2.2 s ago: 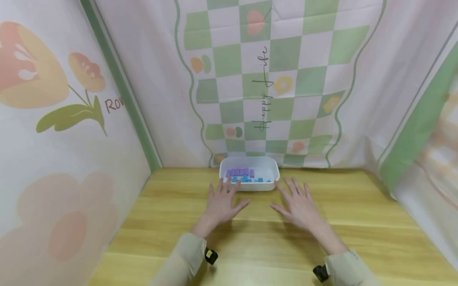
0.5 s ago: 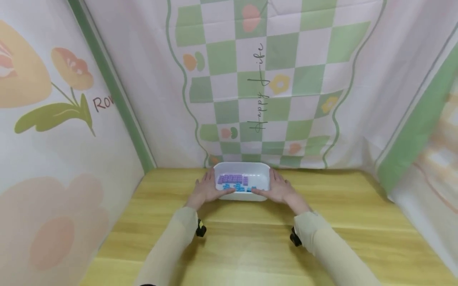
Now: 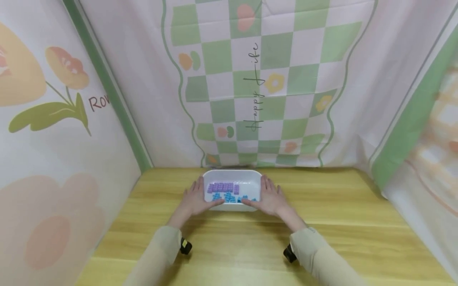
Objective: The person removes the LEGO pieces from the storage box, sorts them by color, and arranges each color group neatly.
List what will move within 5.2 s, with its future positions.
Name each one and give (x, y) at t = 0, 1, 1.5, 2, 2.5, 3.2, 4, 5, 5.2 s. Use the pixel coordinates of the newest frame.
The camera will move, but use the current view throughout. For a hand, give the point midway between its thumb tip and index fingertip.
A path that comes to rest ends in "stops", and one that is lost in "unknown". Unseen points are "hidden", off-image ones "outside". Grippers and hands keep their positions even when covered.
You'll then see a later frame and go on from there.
white storage box: (232, 190) (216, 214) stops
purple LEGO brick: (210, 188) (210, 188) (210, 188) (210, 188) (210, 188) (183, 212) (187, 214) (241, 206) (256, 205)
right hand: (263, 187) (248, 213) (245, 215) (224, 213) (209, 209) (198, 213) (200, 214) (253, 205) (267, 206)

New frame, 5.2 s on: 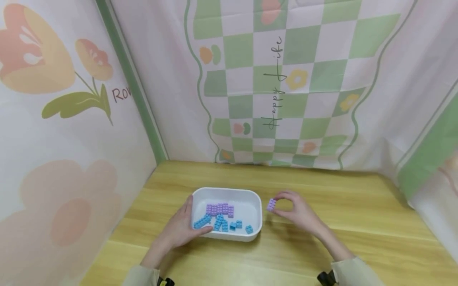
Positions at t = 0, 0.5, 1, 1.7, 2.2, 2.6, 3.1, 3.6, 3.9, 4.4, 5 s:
purple LEGO brick: (272, 205) (287, 209) stops
purple LEGO brick: (209, 210) (209, 210) (209, 210) (209, 210) (209, 210) (209, 210) (209, 210) (210, 210) (210, 210) (226, 204) (278, 198)
right hand: (281, 206) (296, 210) (296, 206) (265, 192) (235, 199) (223, 205) (218, 209) (217, 212) (218, 211) (235, 204) (287, 198)

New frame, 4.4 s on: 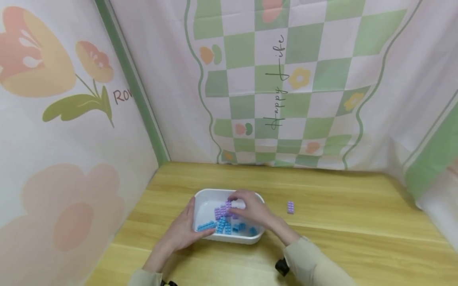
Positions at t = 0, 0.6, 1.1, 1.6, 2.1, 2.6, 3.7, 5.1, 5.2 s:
purple LEGO brick: (228, 206) (281, 199) (300, 206) (298, 209) stops
purple LEGO brick: (218, 211) (218, 211) (218, 211) (218, 211) (218, 211) (218, 211) (212, 208) (222, 203) (226, 202)
right hand: (237, 206) (290, 200) (308, 207) (307, 211) (307, 207) (265, 200) (220, 210) (228, 205) (232, 205)

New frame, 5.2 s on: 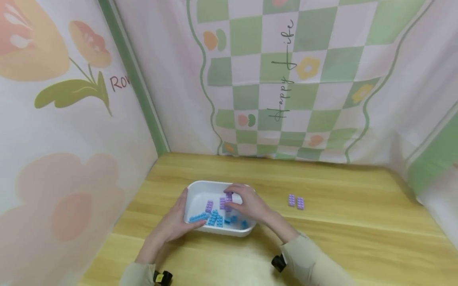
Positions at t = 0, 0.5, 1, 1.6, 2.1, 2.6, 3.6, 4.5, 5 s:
purple LEGO brick: (229, 196) (260, 198) (300, 198) (314, 203) stops
right hand: (234, 199) (267, 198) (305, 199) (320, 203) (318, 199) (281, 188) (219, 203) (216, 207) (224, 203)

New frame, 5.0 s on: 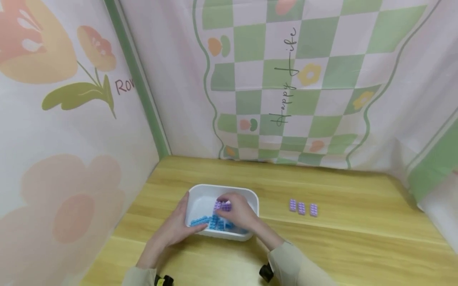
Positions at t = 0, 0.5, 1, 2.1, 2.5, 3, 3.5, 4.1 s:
purple LEGO brick: (218, 206) (231, 205) (268, 208) (326, 215) (323, 210) stops
right hand: (225, 206) (240, 205) (277, 208) (335, 213) (333, 208) (307, 195) (260, 201) (246, 211)

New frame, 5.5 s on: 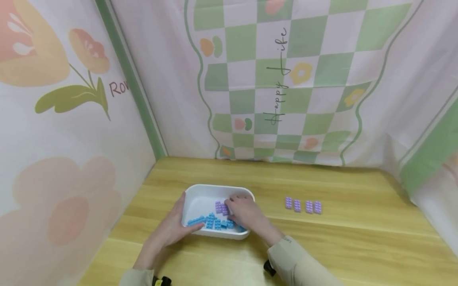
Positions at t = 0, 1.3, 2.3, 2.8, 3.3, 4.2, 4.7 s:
purple LEGO brick: (225, 209) (250, 199) (329, 209) (325, 209) stops
right hand: (236, 211) (259, 200) (339, 210) (333, 210) (319, 195) (238, 201) (229, 211)

